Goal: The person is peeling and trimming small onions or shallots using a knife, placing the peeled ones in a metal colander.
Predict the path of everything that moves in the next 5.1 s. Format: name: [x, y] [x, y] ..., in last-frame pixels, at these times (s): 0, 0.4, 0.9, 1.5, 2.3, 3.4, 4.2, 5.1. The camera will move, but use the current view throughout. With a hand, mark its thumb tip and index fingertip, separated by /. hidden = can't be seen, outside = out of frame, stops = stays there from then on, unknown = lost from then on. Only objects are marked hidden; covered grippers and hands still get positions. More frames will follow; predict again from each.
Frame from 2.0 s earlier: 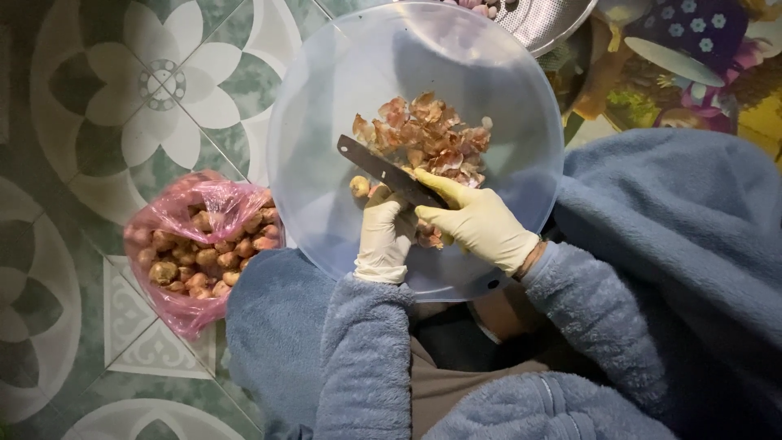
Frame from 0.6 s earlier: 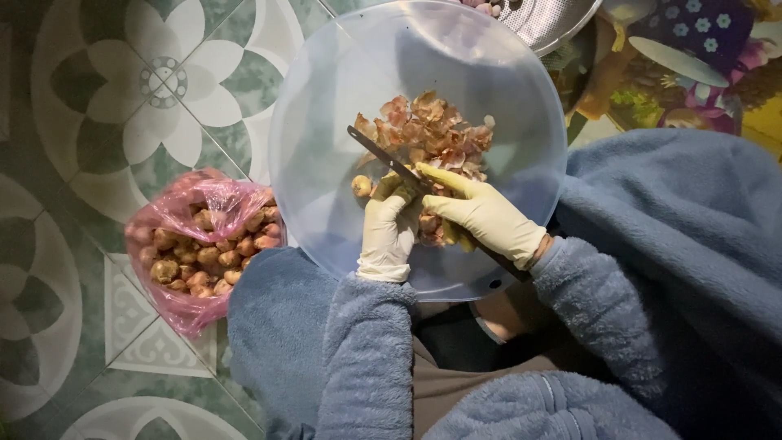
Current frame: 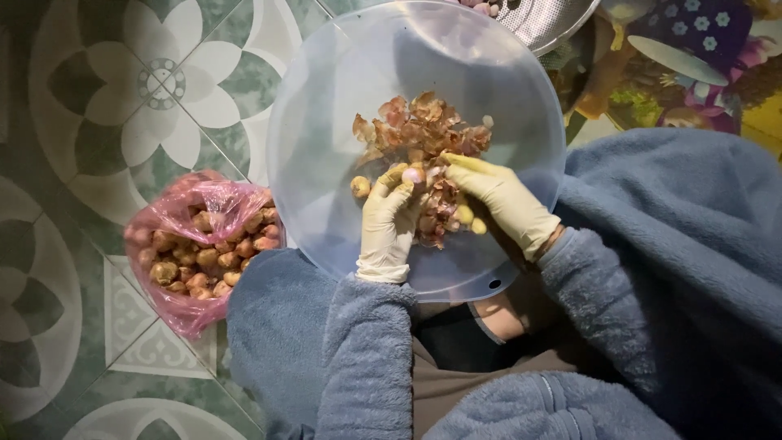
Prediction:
kitchen knife: [450, 181] [428, 197] [430, 194] [430, 187] [430, 196] [437, 193] [445, 179] [439, 190]
left hand: [412, 180]/[401, 167] [412, 198]/[402, 180] [412, 190]/[402, 180] [418, 189]/[404, 176] [418, 190]/[403, 172] [410, 181]/[401, 168] [407, 181]/[402, 166] [418, 178]/[406, 169]
right hand: [450, 170]/[449, 154] [416, 208]/[419, 173] [425, 197]/[425, 177] [421, 187]/[425, 170] [422, 206]/[421, 167] [434, 189]/[426, 166] [441, 179]/[432, 148] [440, 191]/[423, 174]

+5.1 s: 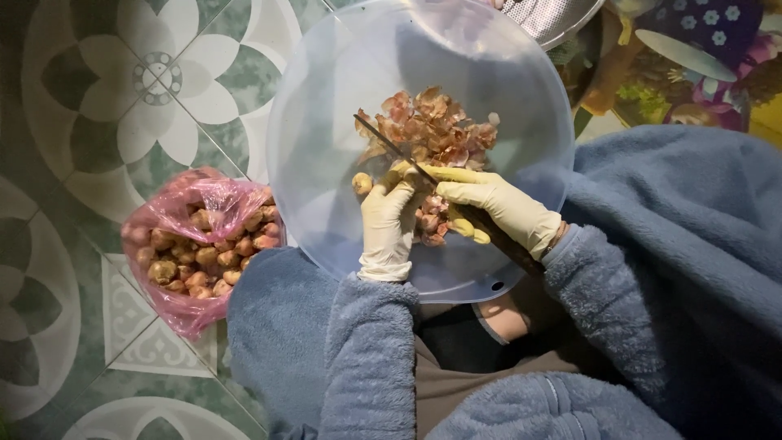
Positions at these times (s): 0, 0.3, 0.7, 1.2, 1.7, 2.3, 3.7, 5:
kitchen knife: [440, 188] [447, 183] [474, 158] [437, 195] [437, 199] [433, 185] [429, 206] [512, 166]
small shallot: [415, 182] [414, 178] [416, 175] [415, 170] [414, 173] [413, 179] [411, 156] [447, 49]
left hand: [418, 176]/[407, 167] [416, 176]/[409, 165] [406, 179]/[405, 165] [416, 185]/[410, 170] [427, 197]/[418, 179] [423, 191]/[413, 181] [340, 173]/[398, 146] [388, 32]/[440, 18]
right hand: [441, 189]/[424, 172] [446, 176]/[437, 154] [467, 148]/[464, 132] [429, 205]/[426, 170] [429, 211]/[421, 167] [419, 196]/[425, 170] [426, 213]/[421, 174] [506, 150]/[500, 101]

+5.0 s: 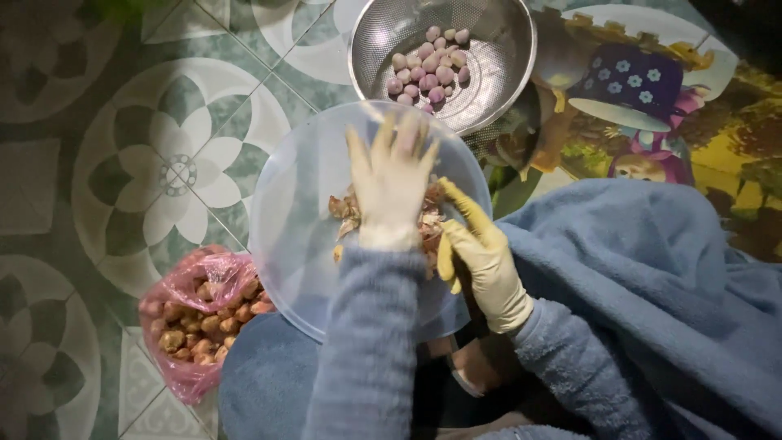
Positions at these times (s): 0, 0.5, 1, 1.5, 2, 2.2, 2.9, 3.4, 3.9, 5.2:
kitchen knife: [457, 238] [449, 210] [444, 218] [414, 251] [396, 261] [392, 260] [383, 251] [413, 236] [384, 262] [403, 250]
small shallot: [407, 132] [481, 49] stops
left hand: [344, 134]/[391, 113] [329, 185]/[326, 179] [390, 236]/[384, 236] [383, 243]/[371, 229] [380, 248]/[372, 234] [380, 246]/[371, 231] [375, 249]/[365, 236] [374, 235]/[370, 225] [361, 234]/[351, 224] [368, 234]/[364, 222]
right hand: [448, 226]/[441, 183] [445, 216]/[443, 189] [439, 220]/[437, 200] [411, 253]/[405, 226] [385, 272]/[385, 235] [380, 273]/[379, 232] [369, 261]/[378, 235] [390, 218]/[399, 213] [370, 271]/[377, 229] [396, 235]/[391, 225]

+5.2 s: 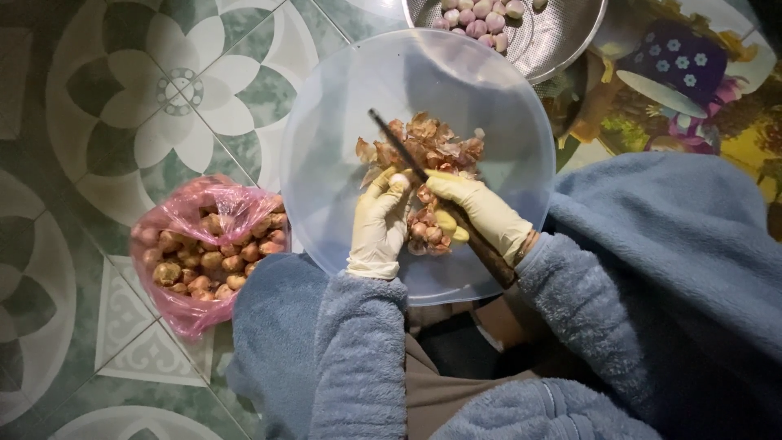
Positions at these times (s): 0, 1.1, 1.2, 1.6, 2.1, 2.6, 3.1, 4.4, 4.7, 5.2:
kitchen knife: [439, 197] [435, 201] [444, 199] [436, 199] [447, 193] [443, 198] [447, 194] [455, 197] [454, 192] [458, 189]
small shallot: [400, 183] [406, 183] [408, 185] [408, 183] [413, 181] [414, 181] [417, 180] [425, 172] [421, 167] [427, 172]
left hand: [400, 180]/[395, 169] [407, 189]/[401, 175] [405, 185]/[402, 174] [408, 186]/[402, 174] [410, 181]/[404, 171] [418, 181]/[409, 170] [420, 182]/[408, 166] [423, 179]/[412, 161] [412, 180]/[403, 157] [418, 177]/[409, 161]
right hand: [437, 179]/[427, 172] [428, 197]/[422, 175] [437, 185]/[427, 171] [428, 199]/[423, 175] [440, 184]/[427, 170] [436, 194]/[427, 176] [444, 186]/[432, 171] [448, 184]/[438, 164] [446, 180]/[438, 165] [452, 179]/[443, 161]

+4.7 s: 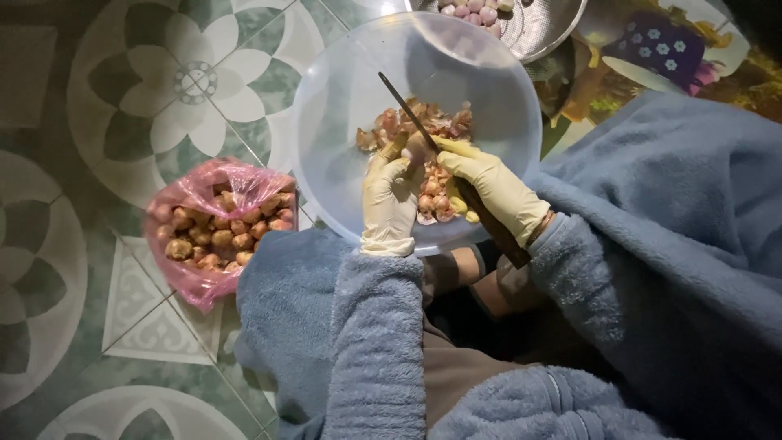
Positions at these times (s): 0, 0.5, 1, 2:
kitchen knife: [450, 169] [453, 164] [477, 155] [456, 142]
small shallot: [417, 147] [423, 152] [401, 151] [405, 154]
right hand: [441, 156]/[433, 143] [446, 153]/[438, 138] [462, 123]/[445, 110] [448, 131]/[431, 116]

